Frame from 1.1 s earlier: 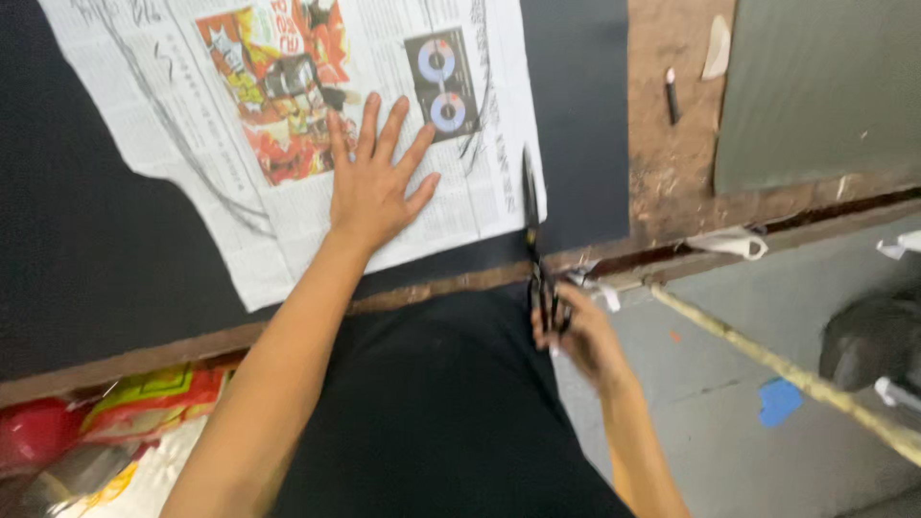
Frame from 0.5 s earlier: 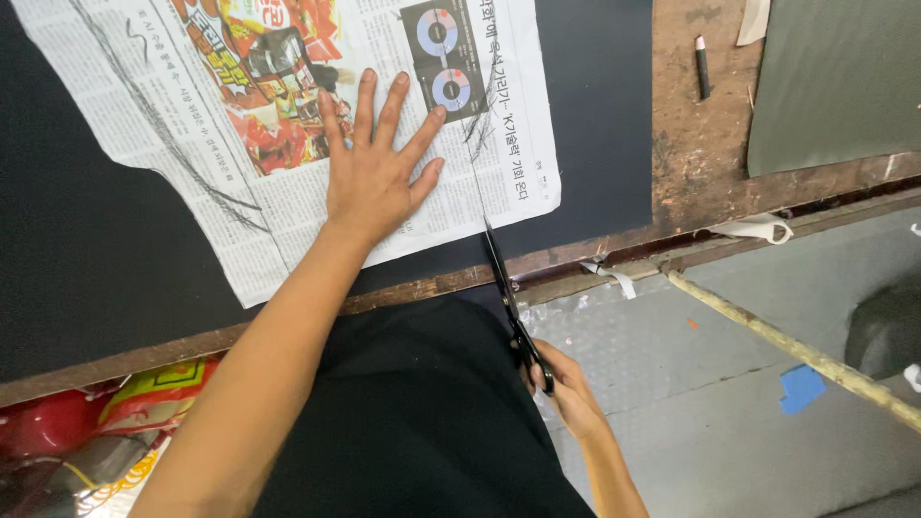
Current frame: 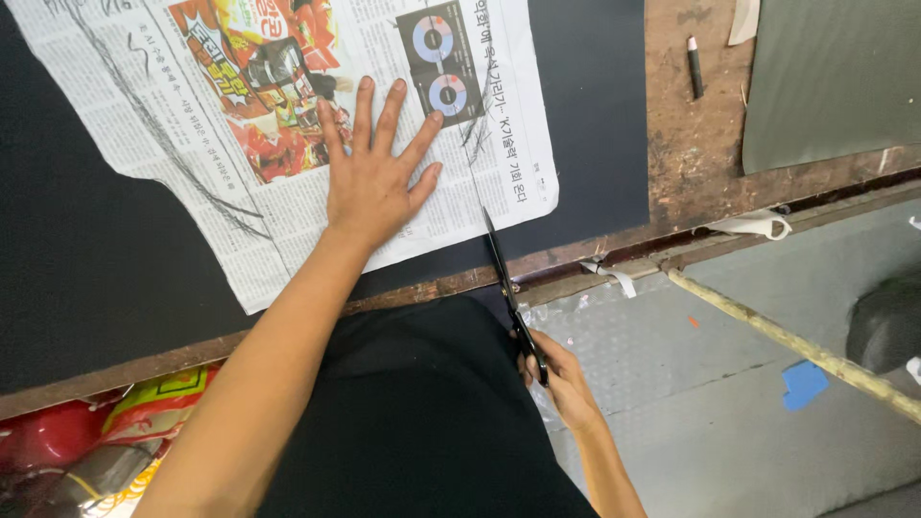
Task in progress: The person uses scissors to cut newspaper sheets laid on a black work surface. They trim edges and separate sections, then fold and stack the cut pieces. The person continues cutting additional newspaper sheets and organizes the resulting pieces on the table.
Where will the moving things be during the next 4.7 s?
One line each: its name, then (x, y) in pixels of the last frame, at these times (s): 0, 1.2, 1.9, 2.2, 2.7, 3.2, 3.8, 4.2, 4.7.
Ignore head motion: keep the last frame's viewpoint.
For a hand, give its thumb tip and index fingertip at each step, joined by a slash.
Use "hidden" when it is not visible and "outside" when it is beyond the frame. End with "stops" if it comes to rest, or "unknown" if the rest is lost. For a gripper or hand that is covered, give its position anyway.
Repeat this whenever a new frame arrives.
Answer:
large black scissors: (507, 291) (493, 251) (483, 240) (479, 232) (469, 187) (458, 180) (447, 146) (437, 121) (426, 110)
left hand: (438, 168)/(439, 117) (434, 168)/(427, 109) (424, 162)/(413, 107) (424, 161)/(411, 107) (419, 161)/(408, 106) (416, 170)/(404, 116) (407, 168)/(394, 112) (401, 171)/(388, 118) (399, 178)/(386, 127)
right hand: (523, 358)/(513, 336) (505, 322)/(499, 300) (491, 290)/(485, 268) (485, 277)/(478, 258) (480, 253)/(474, 233) (472, 242)/(467, 223) (457, 213)/(456, 197) (448, 200)/(445, 188) (436, 175)/(432, 165)

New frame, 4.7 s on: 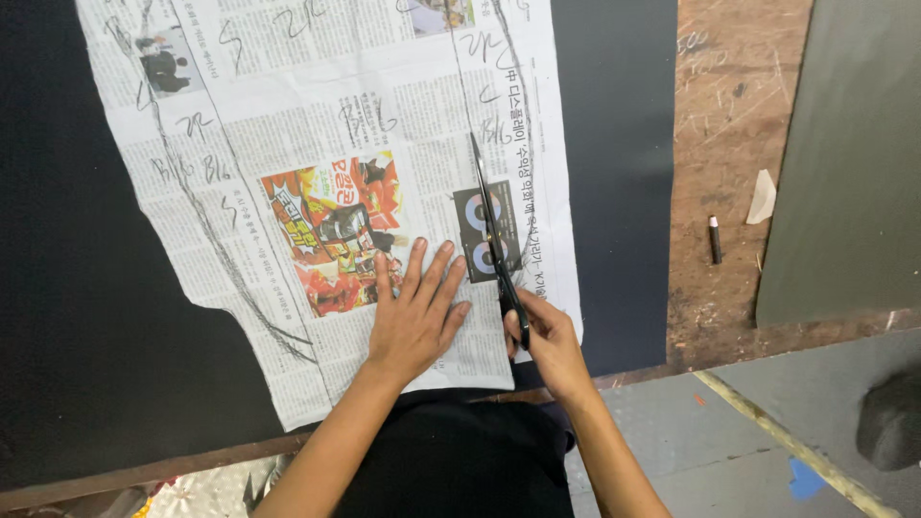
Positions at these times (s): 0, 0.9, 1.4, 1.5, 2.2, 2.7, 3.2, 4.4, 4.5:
large black scissors: (495, 245) (471, 188) (463, 151) (456, 142) (441, 103) (422, 53) (410, 31) outside outside
left hand: (466, 304)/(459, 260) (455, 299)/(448, 256) (454, 303)/(445, 264) (454, 304)/(446, 264) (448, 304)/(440, 262) (446, 302)/(437, 262) (442, 303)/(433, 263) (436, 304)/(428, 265) (443, 303)/(436, 265)
right hand: (503, 310)/(496, 290) (484, 256)/(473, 240) (475, 225)/(466, 209) (472, 219)/(463, 204) (453, 175)/(446, 161) (442, 139)/(433, 127) (427, 104)/(418, 98) (404, 48)/(398, 38) (431, 67)/(418, 53)

